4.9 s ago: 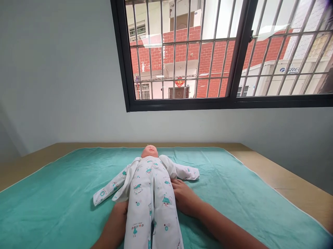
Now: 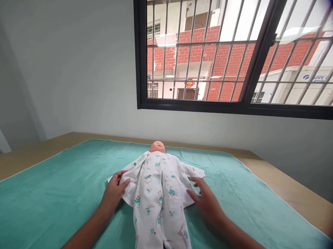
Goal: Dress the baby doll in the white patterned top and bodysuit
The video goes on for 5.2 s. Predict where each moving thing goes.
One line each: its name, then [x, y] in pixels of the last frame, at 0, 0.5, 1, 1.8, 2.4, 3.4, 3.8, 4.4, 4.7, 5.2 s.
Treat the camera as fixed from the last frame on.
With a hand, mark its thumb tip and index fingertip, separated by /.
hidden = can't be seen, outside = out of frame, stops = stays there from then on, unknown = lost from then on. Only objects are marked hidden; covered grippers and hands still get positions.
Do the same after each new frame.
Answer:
left hand: [130, 178]/[128, 172] [148, 211]/[158, 201] [150, 211]/[159, 208] [151, 174]/[150, 180] [157, 153]/[157, 153] [155, 154]/[156, 151] [156, 152]/[156, 155] [157, 149]/[157, 150] stops
right hand: [189, 192]/[188, 183] [197, 183]/[196, 185] [157, 188]/[152, 187] [170, 169]/[170, 180] [168, 168]/[172, 180] [160, 146]/[160, 152] [158, 150]/[159, 154] [156, 147]/[158, 151] [155, 149]/[157, 152] [156, 153]/[154, 156]

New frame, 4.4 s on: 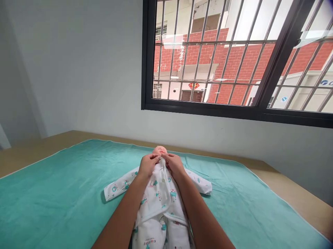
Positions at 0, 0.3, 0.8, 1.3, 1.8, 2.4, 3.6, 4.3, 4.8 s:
left hand: [162, 157]/[162, 158] [162, 157]/[161, 158] [161, 155]/[160, 159] [160, 160]/[160, 157] [160, 161]/[157, 155] [160, 159]/[155, 156] [161, 162]/[155, 158] [162, 172]/[162, 173] [164, 170]/[161, 171]
right hand: [161, 154]/[163, 158] [160, 157]/[161, 160] [161, 162]/[159, 165] [160, 163]/[160, 161] [160, 163]/[160, 160] [160, 161]/[163, 163] [161, 157]/[163, 161] [161, 171]/[170, 178] [168, 175]/[171, 177]

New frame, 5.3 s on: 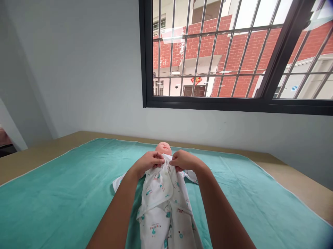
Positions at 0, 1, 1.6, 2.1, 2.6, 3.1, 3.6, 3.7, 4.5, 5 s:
left hand: [167, 161]/[164, 164] [168, 160]/[164, 162] [167, 163]/[163, 163] [168, 162]/[163, 162] [165, 164]/[163, 161] [166, 160]/[163, 156] [162, 171]/[162, 173] [162, 177]/[162, 180] [164, 174]/[161, 184] [165, 177]/[164, 187]
right hand: [172, 165]/[177, 166] [167, 158]/[169, 165] [169, 165]/[169, 166] [166, 167]/[168, 166] [167, 167]/[168, 166] [165, 161]/[169, 166] [163, 169]/[174, 175] [163, 175]/[174, 179] [174, 179]/[173, 179] [163, 179]/[171, 184]

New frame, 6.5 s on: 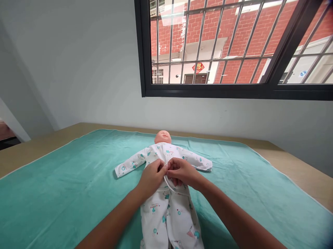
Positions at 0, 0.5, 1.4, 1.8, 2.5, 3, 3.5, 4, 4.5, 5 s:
left hand: [167, 164]/[164, 172] [165, 163]/[162, 173] [162, 164]/[158, 173] [134, 158]/[129, 164] [124, 157]/[122, 160] [111, 156]/[113, 154] [112, 159]/[114, 159] [121, 156]/[122, 153] [131, 159]/[133, 158] [131, 159]/[133, 159]
right hand: [166, 173]/[168, 171] [165, 171]/[169, 168] [166, 168]/[169, 169] [194, 156]/[195, 159] [208, 156]/[207, 158] [217, 153]/[215, 153] [216, 157]/[214, 157] [200, 156]/[196, 151] [194, 156]/[194, 160] [197, 156]/[197, 163]

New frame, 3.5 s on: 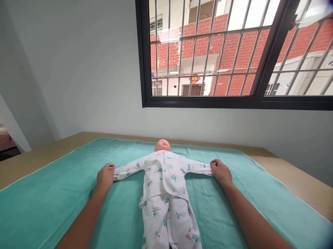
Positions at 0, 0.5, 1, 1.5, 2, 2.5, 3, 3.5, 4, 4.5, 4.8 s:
left hand: [114, 167]/[115, 167] [122, 164]/[123, 161] [132, 167]/[134, 166] [132, 167]/[133, 167] [133, 167]/[134, 168] [133, 166]/[134, 169] [133, 166]/[134, 168] [133, 166]/[135, 168] [133, 165]/[133, 163] [156, 195]/[158, 187] [155, 192]/[158, 190]
right hand: [213, 164]/[211, 164] [197, 163]/[194, 158] [192, 163]/[192, 168] [194, 163]/[195, 170] [194, 163]/[195, 170] [194, 163]/[195, 170] [194, 163]/[194, 170] [194, 163]/[195, 171] [190, 165]/[187, 163] [180, 203]/[176, 192] [180, 195]/[175, 195]

